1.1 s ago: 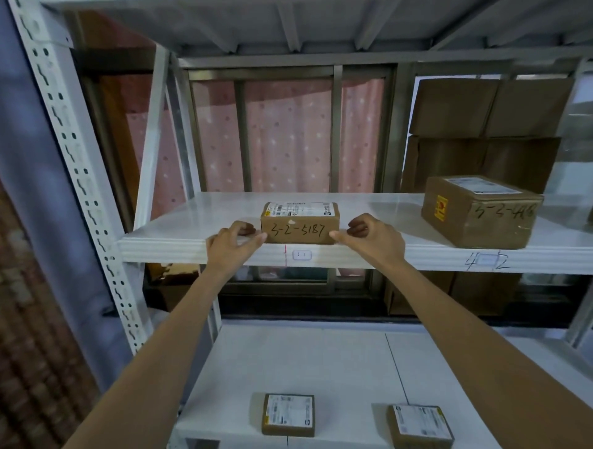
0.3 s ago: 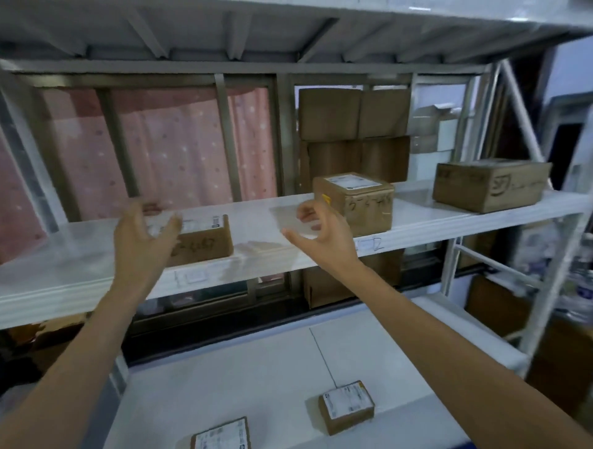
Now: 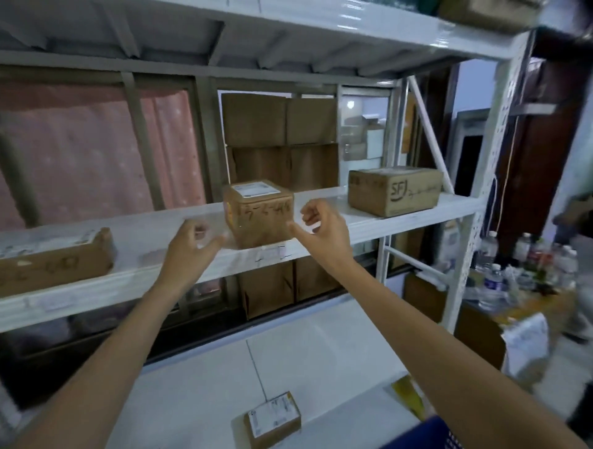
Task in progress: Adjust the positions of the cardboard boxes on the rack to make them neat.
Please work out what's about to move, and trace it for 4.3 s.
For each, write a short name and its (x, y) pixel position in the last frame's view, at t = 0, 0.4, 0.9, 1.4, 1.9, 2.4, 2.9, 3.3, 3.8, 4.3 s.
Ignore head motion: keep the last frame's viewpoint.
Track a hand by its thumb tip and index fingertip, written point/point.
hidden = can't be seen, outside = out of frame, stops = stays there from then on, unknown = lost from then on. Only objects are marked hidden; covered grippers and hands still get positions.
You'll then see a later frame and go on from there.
SF cardboard box marked 3-4-3014: (394, 191) (394, 191) (394, 191) (394, 191) (394, 191) (397, 191) (390, 191) (390, 190) (385, 202) (398, 189)
left hand: (225, 234)/(211, 227) (250, 244)/(230, 246) (241, 238)/(231, 243) (241, 237)/(232, 243) (335, 216)/(324, 213) (388, 207)/(368, 212) (378, 204)/(364, 212) (378, 205)/(365, 212) (372, 228)/(359, 227) (309, 305)/(305, 305)
right hand: (288, 222)/(301, 214) (299, 231)/(305, 220) (292, 225)/(302, 225) (290, 226)/(302, 227) (404, 192)/(418, 186) (433, 197)/(435, 186) (424, 199)/(422, 193) (423, 200)/(422, 196) (418, 214)/(416, 208) (408, 259)/(408, 251)

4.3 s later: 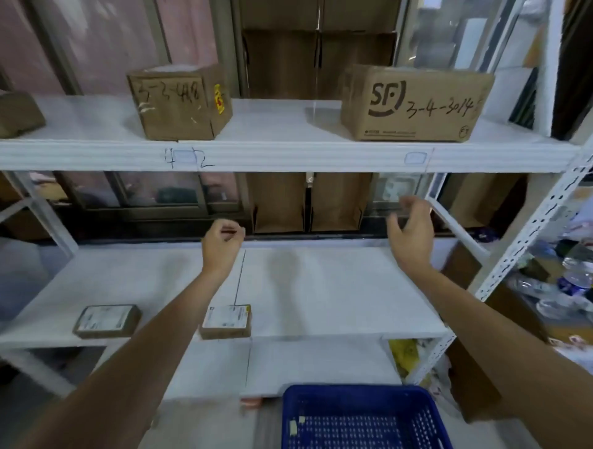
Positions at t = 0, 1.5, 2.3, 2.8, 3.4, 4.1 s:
small cardboard box with white and yellow label: (226, 321) (228, 315) (219, 313) stops
small flat cardboard box with white label: (107, 320) (107, 320) (107, 320) (107, 320) (98, 313) (97, 313)
left hand: (242, 230)/(240, 229) (204, 323)/(204, 324) (157, 316)/(156, 317) (75, 320)/(72, 319) (85, 321)/(89, 320) (84, 320)/(88, 319)
right hand: (394, 213)/(402, 202) (244, 319)/(250, 307) (226, 310)/(232, 301) (126, 319)/(139, 308) stops

